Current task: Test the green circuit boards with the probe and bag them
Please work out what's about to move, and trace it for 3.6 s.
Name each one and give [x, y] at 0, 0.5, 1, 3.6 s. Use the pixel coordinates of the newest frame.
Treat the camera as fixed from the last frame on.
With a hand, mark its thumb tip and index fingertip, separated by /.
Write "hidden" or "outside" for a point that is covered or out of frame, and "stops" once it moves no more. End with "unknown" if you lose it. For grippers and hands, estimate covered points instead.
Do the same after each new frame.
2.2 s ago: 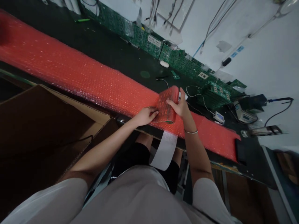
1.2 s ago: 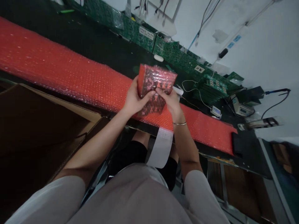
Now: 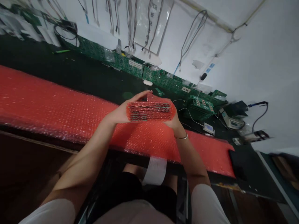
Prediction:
red bubble-wrapped bundle of boards: [151, 110] outside outside [13, 190]
right hand: [153, 119]/[159, 102] outside/[191, 202] outside [93, 218]/[95, 207]

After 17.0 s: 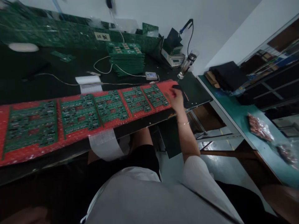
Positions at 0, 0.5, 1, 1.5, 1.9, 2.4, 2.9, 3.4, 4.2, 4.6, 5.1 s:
black smartphone: [180, 93] [186, 89] [115, 133] [112, 143] [106, 140] [102, 139] [101, 138] [102, 134] [105, 133] stops
right hand: [164, 96]/[165, 94] [180, 94]/[188, 93] [115, 152]/[126, 128] [125, 146]/[118, 131] [101, 168]/[97, 152] [97, 174]/[94, 159] [114, 140]/[110, 138] [105, 158]/[113, 137] [111, 148]/[117, 136] stops

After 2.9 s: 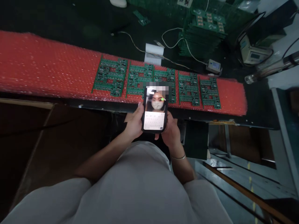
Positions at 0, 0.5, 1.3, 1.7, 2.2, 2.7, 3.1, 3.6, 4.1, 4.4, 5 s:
black smartphone: [156, 109] [159, 107] [161, 107] stops
right hand: [166, 117]/[160, 113] [155, 128]/[163, 113] [162, 123]/[165, 114] [161, 124]/[165, 114] [161, 123]/[165, 114] [160, 126]/[165, 114] [158, 126]/[166, 115] [169, 117]/[167, 116] [161, 126]/[166, 115] [163, 122]/[166, 116] [166, 122]/[167, 115]

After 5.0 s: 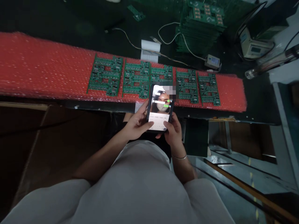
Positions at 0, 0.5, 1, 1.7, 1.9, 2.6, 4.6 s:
black smartphone: [160, 108] [159, 108] [161, 110] [162, 108] [164, 107] [238, 90] [237, 80]
black test probe with white cable: [113, 27] [113, 27] [113, 27] [113, 27] [113, 27] [113, 27] outside
left hand: [156, 124]/[153, 99] [155, 120]/[152, 99] [153, 119]/[154, 101] [154, 123]/[153, 98] [156, 122]/[154, 97] [153, 113]/[158, 98] [119, 15]/[115, 15]
right hand: [163, 121]/[165, 114] [158, 126]/[163, 114] [167, 117]/[164, 116] [163, 123]/[165, 114] [160, 123]/[167, 109] [226, 94]/[239, 93] [159, 60]/[158, 63]

